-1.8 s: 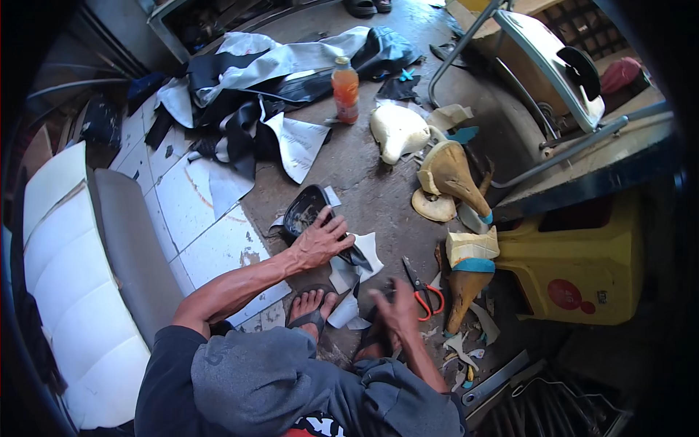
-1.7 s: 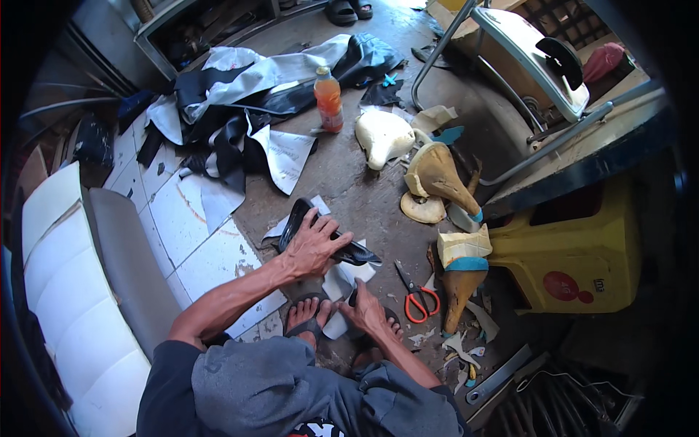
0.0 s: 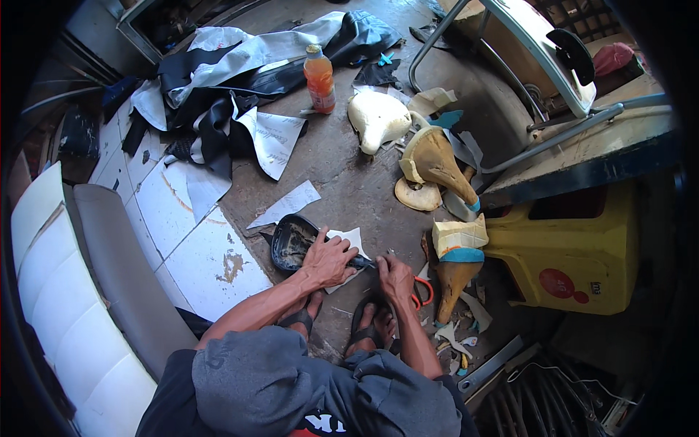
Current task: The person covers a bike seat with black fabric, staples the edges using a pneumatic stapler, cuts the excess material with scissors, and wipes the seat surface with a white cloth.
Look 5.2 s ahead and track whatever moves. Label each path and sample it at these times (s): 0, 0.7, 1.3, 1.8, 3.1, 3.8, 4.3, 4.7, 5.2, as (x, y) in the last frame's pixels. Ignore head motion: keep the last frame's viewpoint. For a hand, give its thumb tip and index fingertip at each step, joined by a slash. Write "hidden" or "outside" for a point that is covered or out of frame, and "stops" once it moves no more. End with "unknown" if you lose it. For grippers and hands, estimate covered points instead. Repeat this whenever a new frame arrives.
left hand: (353, 273)/(352, 254) (354, 257)/(351, 254) (351, 258)/(356, 255) (357, 272)/(357, 255) (349, 274)/(356, 267) (350, 265)/(354, 261) (349, 263)/(356, 261) (353, 262)/(358, 254) (347, 260)/(351, 260)
right hand: (379, 257)/(383, 260) (364, 274)/(362, 260) (372, 260)/(376, 257) (369, 267)/(373, 270) (355, 272)/(359, 271) (367, 291)/(376, 290) (359, 272)/(368, 267) (364, 264)/(367, 265) (358, 271)/(362, 268)

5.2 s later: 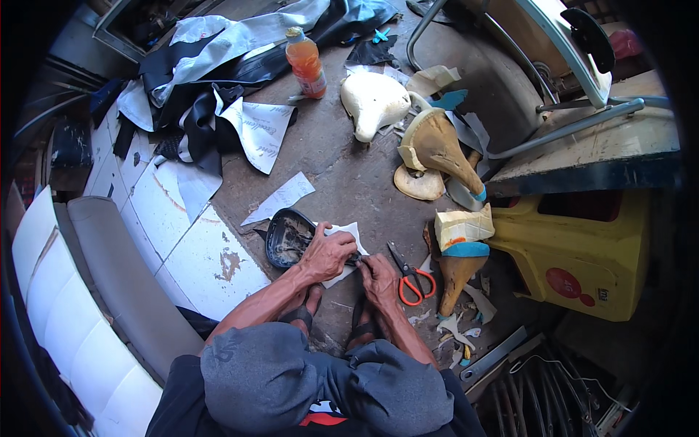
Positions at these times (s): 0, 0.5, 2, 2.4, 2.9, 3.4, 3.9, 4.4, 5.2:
left hand: (348, 254)/(352, 253) (347, 263)/(348, 258) (343, 268)/(346, 252) (354, 255)/(352, 249) (350, 256)/(351, 253) (362, 267)/(353, 259) (350, 258)/(347, 254) stops
right hand: (360, 264)/(364, 261) (355, 274)/(358, 260) (362, 265)/(366, 252) (367, 256)/(366, 267) (362, 266)/(364, 275) (353, 273)/(360, 276) (409, 328)/(416, 324) (405, 338)/(410, 336) (381, 292)/(384, 279)

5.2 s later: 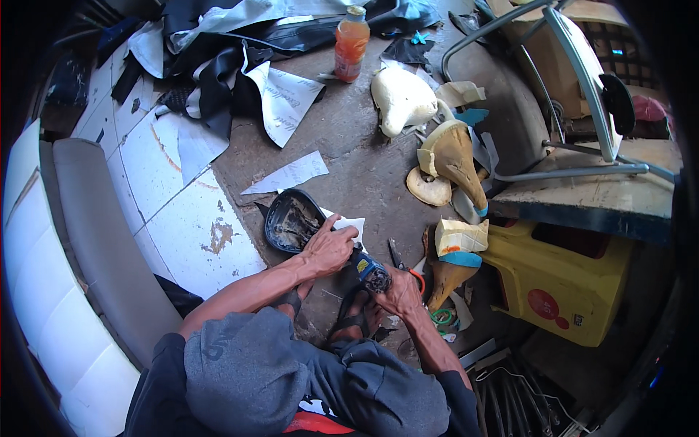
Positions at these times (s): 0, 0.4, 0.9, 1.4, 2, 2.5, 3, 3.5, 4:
blue pneumatic stapler: (372, 273) (368, 273) (363, 278) (378, 280) (361, 270) (386, 281) (410, 347) (404, 342) (385, 294)
left hand: (349, 252)/(344, 250) (345, 256)/(348, 249) (337, 255)/(353, 239) (339, 246)/(352, 237) (341, 250)/(354, 237) (343, 241)/(356, 232) (350, 255)/(354, 250) (350, 262)/(348, 259) (344, 260)/(339, 256)
right hand: (375, 288)/(379, 275) (375, 292)/(377, 272) (369, 293)/(373, 272) (382, 298)/(384, 283) (370, 286)/(373, 271) (376, 301)/(379, 293) (401, 357)/(413, 349) (403, 354)/(415, 351) (391, 312)/(399, 288)

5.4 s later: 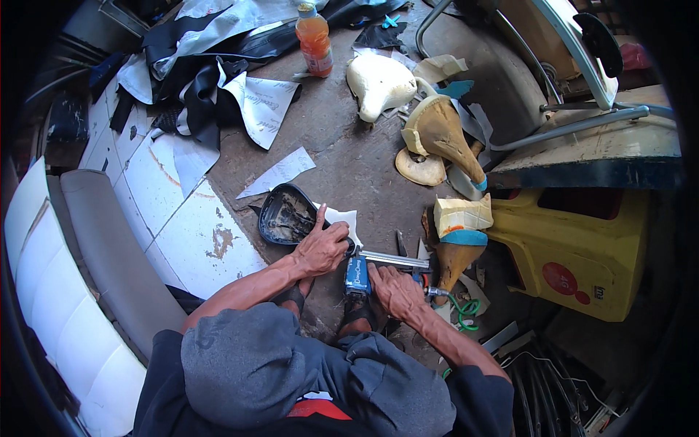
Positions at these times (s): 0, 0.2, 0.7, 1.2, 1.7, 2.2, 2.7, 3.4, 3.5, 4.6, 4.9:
black bike seat: (299, 221) (298, 220) (297, 223) (301, 224) (302, 224) (314, 208) (321, 202) stops
blue pneumatic stapler: (377, 273) (374, 268) (372, 260) (371, 258) (367, 261) (371, 272) (360, 270) (360, 264) (359, 264) (353, 261) (351, 261)
left hand: (344, 251)/(340, 250) (341, 253)/(337, 251) (342, 255)/(337, 257) (340, 258)/(339, 258) (341, 255)/(340, 253) (331, 258)/(331, 253) (327, 252)/(327, 250) stops
right hand: (378, 287)/(374, 267) (377, 280)/(373, 261) (377, 273)/(374, 260) (372, 278)/(376, 281) (366, 281)/(371, 270) (377, 285)/(380, 274) (366, 281)/(365, 267) (361, 276)/(364, 271) (361, 276)/(364, 271) (360, 269)/(363, 266) (357, 270)/(360, 269)

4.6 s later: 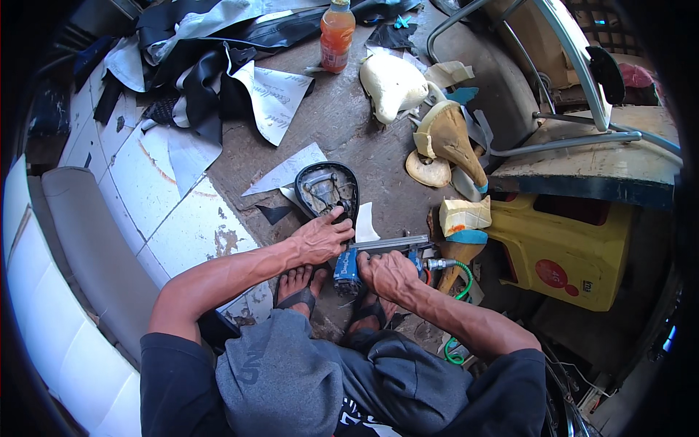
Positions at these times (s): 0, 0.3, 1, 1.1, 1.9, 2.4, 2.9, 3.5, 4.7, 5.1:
blue pneumatic stapler: (368, 262) (365, 248) (396, 313) (419, 324) hidden hidden (494, 356) stops
orange-handled scissors: (414, 266) (414, 266) (414, 266) (414, 266) (447, 274) (449, 302) (408, 305) (406, 292) stops
left hand: (336, 252)/(335, 249) (335, 254)/(336, 251) (334, 251)/(341, 248) (332, 255)/(339, 249) (350, 242)/(350, 239) (356, 245)/(361, 232) (351, 244)/(352, 239) (348, 247)/(351, 243) (344, 246)/(344, 244) (345, 248)/(344, 246)
right hand: (371, 269)/(373, 266) (369, 270)/(371, 268) (396, 312)/(400, 299) (406, 328)/(411, 320) (405, 273)/(415, 265) (400, 289)/(415, 285) (367, 295)/(359, 305) (367, 281)/(359, 293) (366, 291)/(366, 299) (370, 289)/(367, 296)

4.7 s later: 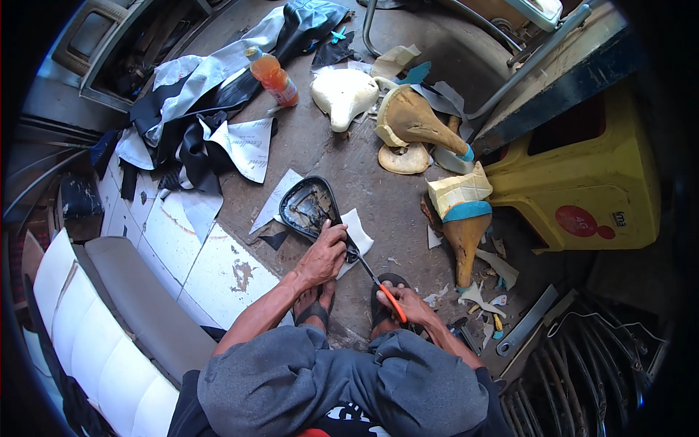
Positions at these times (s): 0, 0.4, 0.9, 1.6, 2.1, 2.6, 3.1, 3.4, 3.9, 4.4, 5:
black bike seat: (316, 214) (316, 214) (315, 214) (316, 214) (316, 214) (316, 213) (318, 213) (317, 214) (319, 229) (353, 268) (351, 264)
orange-handled scissors: (380, 287) (381, 284) (373, 277) (368, 270) (368, 267) (392, 281) (377, 277) (397, 279) (452, 295) (454, 301) (454, 301)
left hand: (344, 255)/(343, 252) (345, 256)/(344, 254) (344, 259)/(344, 256) (343, 266)/(344, 260) (343, 268)/(341, 262) (346, 254)/(346, 250) (348, 254)/(347, 251) (335, 223)/(333, 218) (342, 239)/(343, 234) (351, 235)/(362, 233) (322, 217)/(330, 217)
right hand: (378, 294)/(385, 303) (378, 291)/(382, 300) (370, 282)/(374, 291) (363, 276)/(370, 281) (363, 275)/(372, 279) (394, 292)/(408, 281) (376, 290)/(391, 280) (395, 292)/(412, 282) (449, 306)/(459, 309) (350, 290)/(361, 221) (343, 280)/(363, 228)

